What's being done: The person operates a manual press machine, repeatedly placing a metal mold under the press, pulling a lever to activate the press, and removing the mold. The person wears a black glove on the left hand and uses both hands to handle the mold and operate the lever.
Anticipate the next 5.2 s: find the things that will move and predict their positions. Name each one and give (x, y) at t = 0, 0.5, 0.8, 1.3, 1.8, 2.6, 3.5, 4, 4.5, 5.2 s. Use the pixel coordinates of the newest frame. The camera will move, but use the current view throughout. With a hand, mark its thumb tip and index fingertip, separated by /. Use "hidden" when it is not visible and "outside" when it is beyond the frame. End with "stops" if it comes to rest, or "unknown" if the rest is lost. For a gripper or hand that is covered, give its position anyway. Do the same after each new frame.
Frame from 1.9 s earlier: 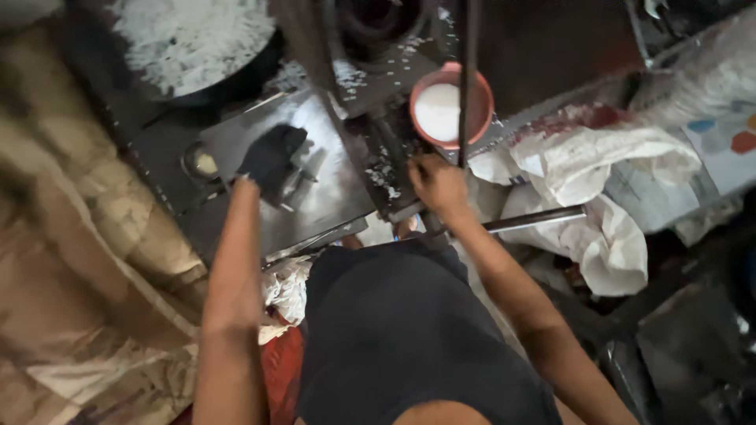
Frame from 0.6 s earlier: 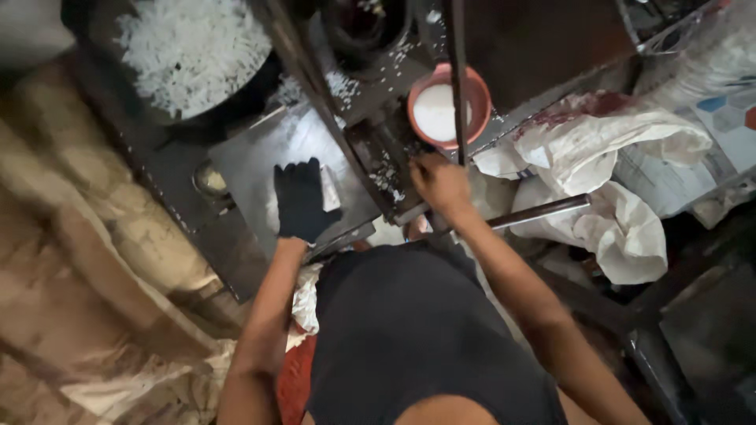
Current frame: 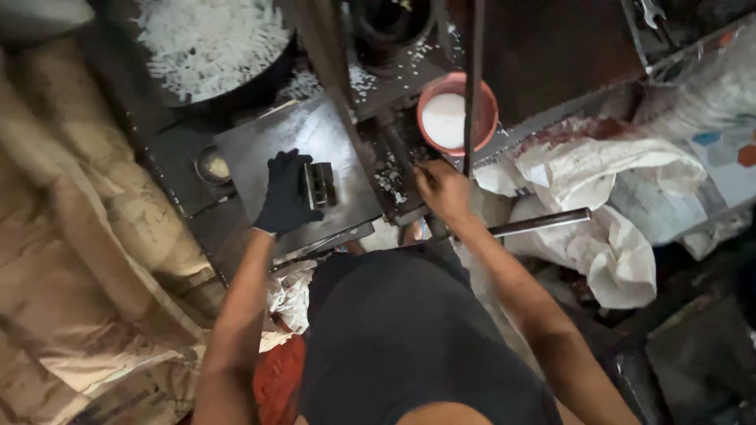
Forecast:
steel mold block with pins: (317, 185) (296, 188) (295, 188) (297, 184) (300, 190) (297, 190) (291, 193) (291, 193) (299, 181) (345, 105)
flat steel mold end plate: hidden hidden hidden hidden hidden hidden (344, 154) (328, 194) (312, 185) hidden
white molded plastic piece: hidden hidden (311, 194) (324, 197) (259, 119) hidden hidden hidden hidden hidden
left hand: (322, 213)/(308, 159) (280, 173)/(281, 170) (272, 168)/(276, 166) (264, 175)/(268, 169) (309, 224)/(264, 199) (313, 216)/(301, 215) (349, 165)/(337, 158) (288, 224)/(269, 214) (314, 198)/(281, 183) (358, 123)/(331, 93)
right hand: (417, 170)/(419, 162) (309, 201)/(315, 206) (311, 190)/(311, 197) (335, 201)/(333, 205) (278, 122)/(270, 106) (320, 214)/(311, 204) (403, 184)/(407, 183) (315, 206)/(332, 175) (356, 203)/(353, 198) (431, 158)/(432, 151)

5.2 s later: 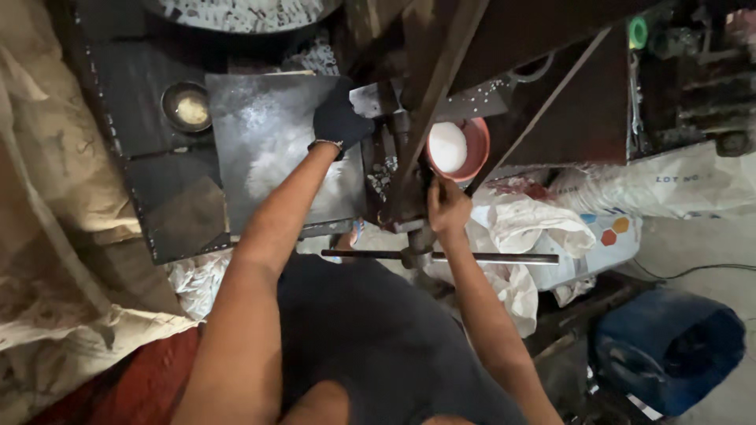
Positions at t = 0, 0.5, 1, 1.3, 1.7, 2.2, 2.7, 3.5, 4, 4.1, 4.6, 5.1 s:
steel mold block with pins: (369, 100) (376, 91) (383, 95) (382, 115) stops
steel T-bar clamp handle: (416, 256) (416, 256) (416, 256) (416, 256) (407, 265) (392, 261) (404, 253) (389, 245) stops
dark press lever: hidden hidden hidden hidden hidden hidden hidden outside outside outside outside (746, 75)
left hand: (370, 122)/(352, 82) (374, 114)/(361, 94) (393, 109)/(382, 88) (353, 134)/(357, 133) (309, 201)/(309, 193) (327, 266)/(331, 260) (312, 290)/(304, 286) (390, 183)/(383, 174) (392, 171)/(394, 180) (391, 170)/(395, 178) stops
right hand: (436, 182)/(438, 175) (431, 181)/(432, 177) (431, 182)/(434, 177) (446, 199)/(450, 197) (449, 250)/(454, 239) (474, 255)/(457, 243) (533, 218)/(512, 221) (675, 182)/(702, 173) outside outside outside outside

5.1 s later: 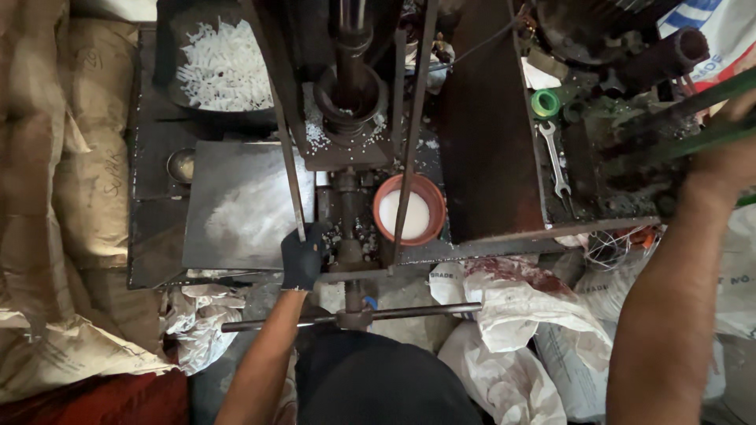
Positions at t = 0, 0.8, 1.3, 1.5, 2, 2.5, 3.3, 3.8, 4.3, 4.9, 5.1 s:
dark press lever: (735, 139) (743, 119) outside (753, 214) (743, 208) (744, 203) hidden hidden outside stops
handful of white plastic granules: hidden hidden hidden hidden hidden hidden (408, 207) (421, 208) (447, 134) (425, 56) (418, 43)
right hand: (749, 100)/(729, 100) (713, 93)/(715, 106) outside/(740, 212) outside/(743, 207) outside/(751, 194) (755, 191)/(749, 194) (394, 212)/(394, 206) (427, 186)/(426, 197) (460, 98)/(451, 123) (445, 30)/(421, 43) (434, 19)/(413, 26)

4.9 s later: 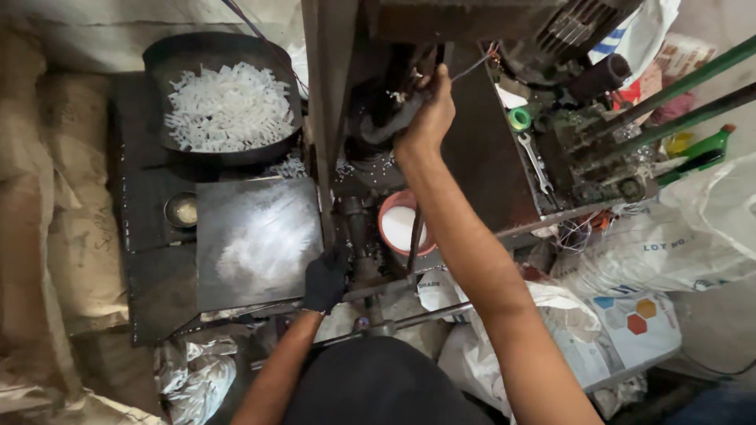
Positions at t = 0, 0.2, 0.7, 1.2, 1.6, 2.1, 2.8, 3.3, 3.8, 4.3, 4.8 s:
handful of white plastic granules: (423, 90) (415, 80) (341, 132) stops
left hand: (346, 252)/(345, 252) (344, 250)/(345, 259) (339, 254)/(338, 251) (330, 259)/(329, 258) (326, 291)/(314, 287) (291, 365)/(286, 361) (311, 349)/(306, 344) (249, 287)/(257, 282) (253, 276)/(258, 278) (327, 219)/(317, 204) (307, 212)/(295, 191)
right hand: (444, 69)/(426, 81) (434, 62)/(417, 68) (474, 118)/(458, 142) (429, 223)/(420, 212) (468, 252)/(467, 244) (482, 280)/(478, 291) (483, 305)/(466, 331) (256, 362)/(254, 359) (338, 264)/(322, 242) (370, 197)/(367, 196) (352, 201)/(351, 206)

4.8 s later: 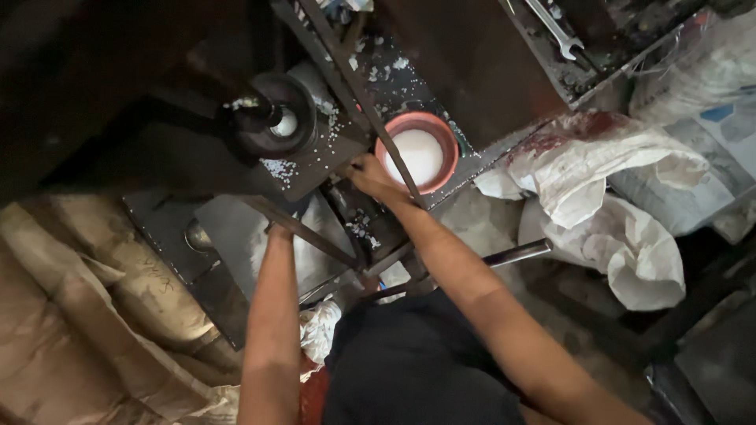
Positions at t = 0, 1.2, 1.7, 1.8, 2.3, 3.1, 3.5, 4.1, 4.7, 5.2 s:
steel mold block with pins: hidden (251, 271) (255, 275) (255, 275) (250, 273) (257, 268) (262, 256) (266, 275) (266, 286) (282, 260)
left hand: (309, 198)/(286, 181) (262, 278)/(229, 273) (246, 291)/(234, 285) (239, 302)/(235, 295) (270, 329)/(262, 316) (300, 205)/(294, 193) (276, 223)/(274, 219) (261, 275)/(255, 257) (289, 310)/(248, 256) (295, 276)/(279, 246)
right hand: (349, 168)/(350, 173) (390, 154)/(395, 151) (303, 301)/(301, 285) (279, 307)/(280, 270) (271, 305)/(273, 254) (357, 243)/(360, 235) (359, 242)/(360, 233) (360, 240)/(380, 251) (355, 246)/(369, 250) (356, 244)/(372, 250)

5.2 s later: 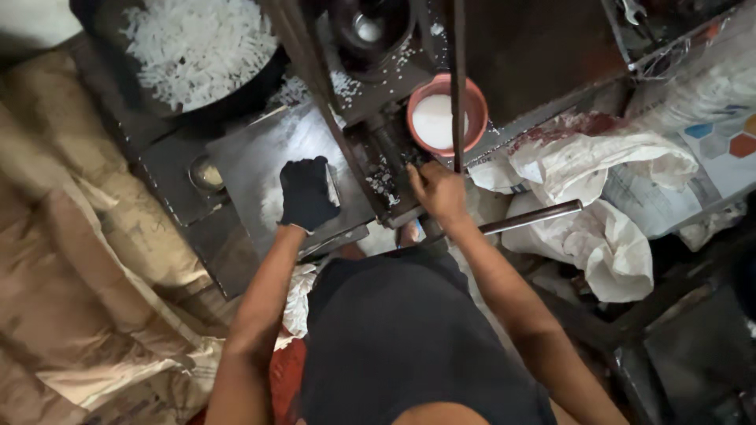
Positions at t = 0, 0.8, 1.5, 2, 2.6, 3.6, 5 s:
steel mold block with pins: (319, 187) (285, 195) (283, 197) (295, 197) (289, 201) (292, 198) (309, 165)
white molded plastic piece: hidden (298, 199) (313, 207) (256, 105) hidden hidden hidden
left hand: (334, 201)/(324, 167) (263, 180)/(258, 174) (259, 186)/(261, 184) (292, 233)/(257, 213) (293, 219)/(268, 212) (346, 145)/(340, 137) (314, 186)/(287, 162)
right hand: (409, 169)/(422, 179) (297, 199)/(302, 205) (326, 208)/(324, 212) (282, 128)/(275, 126) (276, 195)/(268, 191) (404, 173)/(408, 171) (409, 173)/(408, 165)

